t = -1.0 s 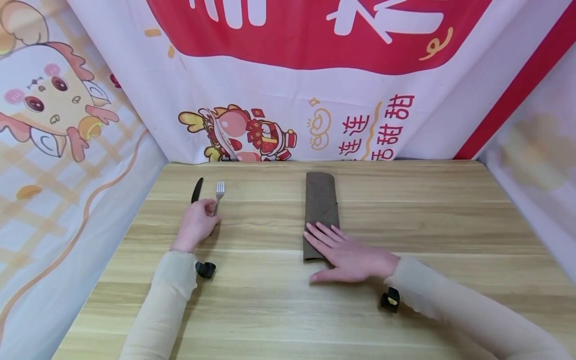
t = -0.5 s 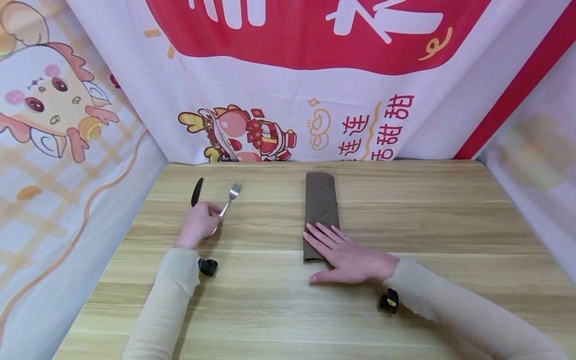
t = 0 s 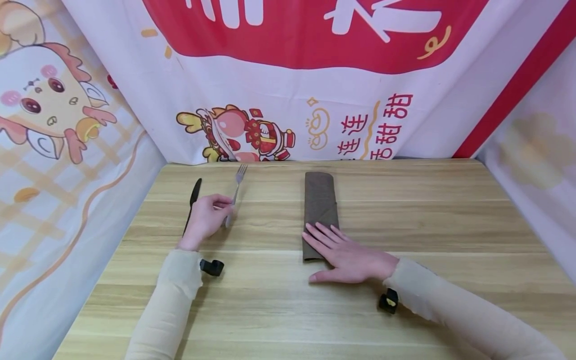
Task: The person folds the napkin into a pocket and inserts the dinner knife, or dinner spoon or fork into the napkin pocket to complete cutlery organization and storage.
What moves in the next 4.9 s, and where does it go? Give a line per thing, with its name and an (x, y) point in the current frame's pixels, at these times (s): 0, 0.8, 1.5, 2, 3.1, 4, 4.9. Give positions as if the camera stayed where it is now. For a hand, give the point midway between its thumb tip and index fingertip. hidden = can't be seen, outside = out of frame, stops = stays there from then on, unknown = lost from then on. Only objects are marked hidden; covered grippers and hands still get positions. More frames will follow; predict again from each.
silver metal fork: (236, 195) (274, 192) (319, 202) (326, 203) (352, 183) (322, 178) (315, 198)
left hand: (229, 204) (267, 206) (307, 221) (316, 222) (331, 264) stops
right hand: (302, 253) (303, 251) (320, 199) (327, 197) (356, 168) (324, 164) (313, 188)

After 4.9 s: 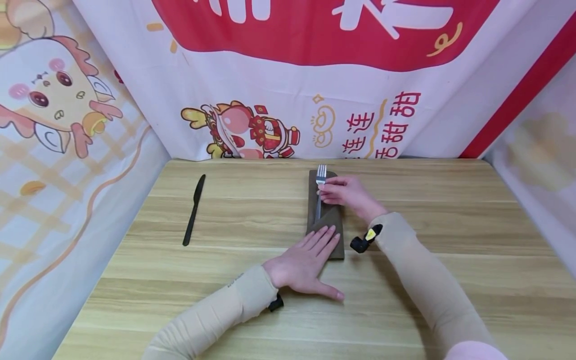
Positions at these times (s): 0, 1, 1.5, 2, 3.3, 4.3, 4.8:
silver metal fork: (320, 196) (316, 209) stops
right hand: (317, 186) (313, 193) (313, 188) (313, 191) (314, 225) unknown

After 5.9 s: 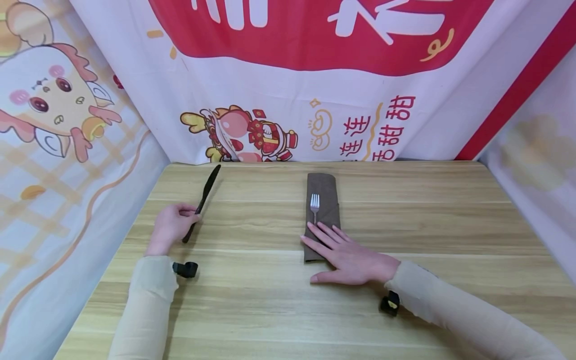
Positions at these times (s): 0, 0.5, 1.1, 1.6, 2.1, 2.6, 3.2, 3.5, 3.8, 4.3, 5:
black dinner knife: (202, 203) (229, 190) (278, 189) (312, 192) (330, 199) (338, 196) (368, 177) (369, 178) (361, 168) (343, 159) (333, 176)
left hand: (196, 212) (222, 201) (269, 206) (301, 212) (320, 219) (323, 220) (330, 249) (333, 261) unknown
right hand: (302, 256) (302, 256) (303, 252) (325, 193) (333, 184) (341, 179) (373, 161) (373, 160) (365, 153) (345, 144) (331, 161)

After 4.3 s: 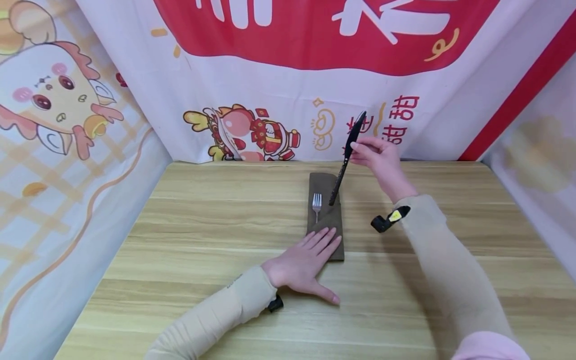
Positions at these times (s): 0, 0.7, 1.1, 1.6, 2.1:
black dinner knife: (347, 159) (335, 176) (329, 193) (328, 198) hidden
right hand: (348, 144) (333, 161) (327, 180) (325, 194) unknown

